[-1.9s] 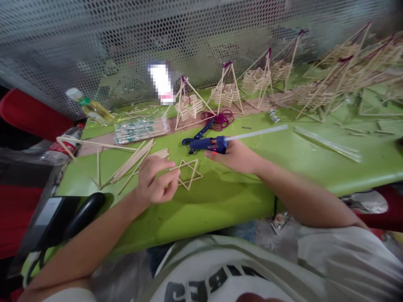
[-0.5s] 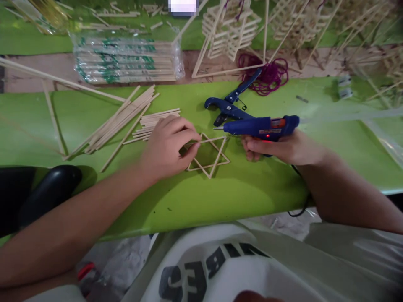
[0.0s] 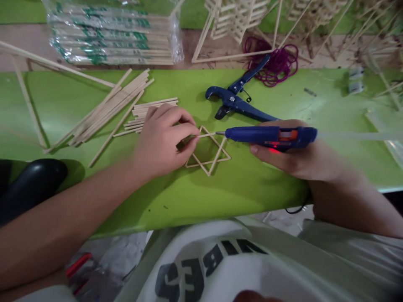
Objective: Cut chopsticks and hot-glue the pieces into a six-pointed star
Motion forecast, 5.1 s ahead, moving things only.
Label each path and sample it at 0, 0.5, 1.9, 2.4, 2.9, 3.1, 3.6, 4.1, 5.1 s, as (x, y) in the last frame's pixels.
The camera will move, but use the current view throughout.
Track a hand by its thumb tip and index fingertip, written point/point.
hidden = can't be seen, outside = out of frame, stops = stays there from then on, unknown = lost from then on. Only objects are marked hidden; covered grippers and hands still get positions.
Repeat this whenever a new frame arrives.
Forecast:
blue hot glue gun: (272, 137) (265, 140) (267, 138) (267, 139) (266, 140) stops
right hand: (239, 159)/(256, 151) (233, 157)/(258, 155) (236, 151)/(254, 154) (235, 152)/(256, 154) unknown

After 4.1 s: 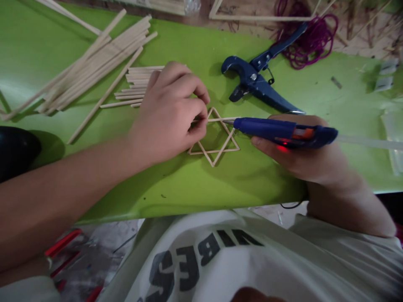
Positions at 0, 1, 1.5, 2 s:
blue hot glue gun: (286, 133) (283, 133) (284, 134) (311, 127)
right hand: (249, 142)/(276, 148) (249, 141)/(277, 150) (251, 143)/(276, 151) (262, 144)/(271, 135)

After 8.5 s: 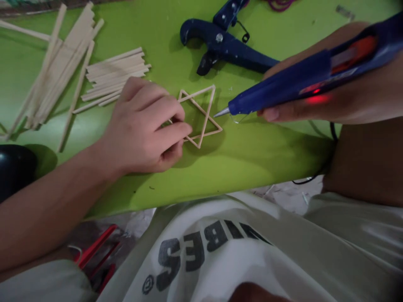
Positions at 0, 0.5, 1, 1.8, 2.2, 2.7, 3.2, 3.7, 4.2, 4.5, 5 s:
blue hot glue gun: hidden hidden hidden (320, 78) (269, 131) (267, 135) (269, 131) (293, 116) (320, 97) (318, 95) (315, 92)
left hand: (180, 138)/(184, 135) (178, 139)/(183, 138) (175, 135)/(186, 136) (170, 129)/(182, 133) (174, 130)/(184, 136) (178, 127)/(184, 138) (179, 130)/(185, 139) (191, 151)/(204, 127) (189, 150)/(206, 120) (190, 151)/(206, 123) (190, 152)/(206, 125)

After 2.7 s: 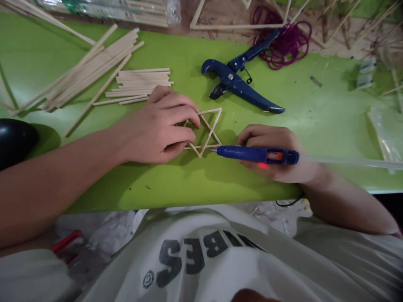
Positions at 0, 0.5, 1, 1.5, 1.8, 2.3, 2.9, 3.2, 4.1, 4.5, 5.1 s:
blue hot glue gun: (258, 155) (260, 152) (279, 143) (297, 134) (296, 132) (294, 130) (294, 130) (295, 128) (290, 127) stops
left hand: (185, 135)/(187, 146) (185, 138)/(188, 146) (192, 158)/(207, 139) (190, 157)/(209, 134) (190, 158)/(209, 136) (190, 159)/(209, 138) (189, 159)/(208, 138) (191, 143)/(199, 113) (189, 125)/(192, 114) (198, 145)/(198, 115) (200, 146)/(197, 117)
right hand: (240, 163)/(247, 165) (235, 160)/(250, 163) (246, 158)/(257, 158) (256, 151)/(260, 145) (254, 147)/(261, 141) (254, 146)/(260, 137) (254, 145)/(259, 137) (253, 144)/(257, 133) (253, 145)/(256, 128) (250, 145)/(253, 127) (249, 143)/(255, 132)

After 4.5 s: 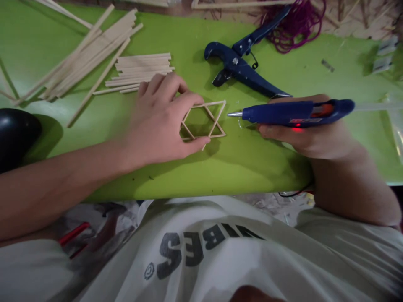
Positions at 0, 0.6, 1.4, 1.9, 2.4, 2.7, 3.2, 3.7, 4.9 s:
blue hot glue gun: (296, 113) (295, 112) (294, 113) (268, 138) (264, 137) stops
left hand: (200, 136)/(200, 104) (202, 137)/(199, 106) (195, 119)/(196, 98) (197, 122)/(203, 92) (195, 122)/(202, 92) (197, 123)/(202, 91) (190, 124)/(203, 90) (193, 120)/(205, 90) (189, 118)/(202, 90)
right hand: (254, 134)/(257, 115) (253, 132)/(260, 121) (251, 135)/(259, 126) (234, 158)/(245, 145) (233, 164)/(259, 151) (233, 163)/(261, 152) (233, 163)/(260, 152) (230, 163)/(259, 152) (234, 167)/(259, 152)

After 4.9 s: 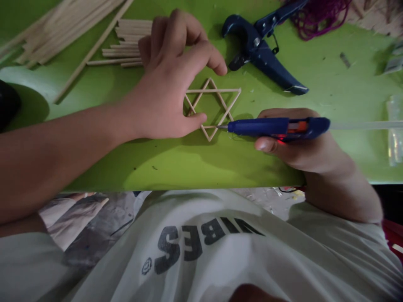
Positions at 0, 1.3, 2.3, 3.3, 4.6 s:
blue hot glue gun: (279, 128) (282, 129) (282, 130) (350, 105) (369, 119)
left hand: (196, 104)/(214, 72) (200, 106)/(215, 70) (197, 112)/(217, 71) (213, 107)/(217, 65) (183, 118)/(189, 117)
right hand: (247, 159)/(271, 145) (248, 159)/(273, 145) (247, 157)/(270, 146) (331, 121)/(296, 121) (317, 166)/(290, 143)

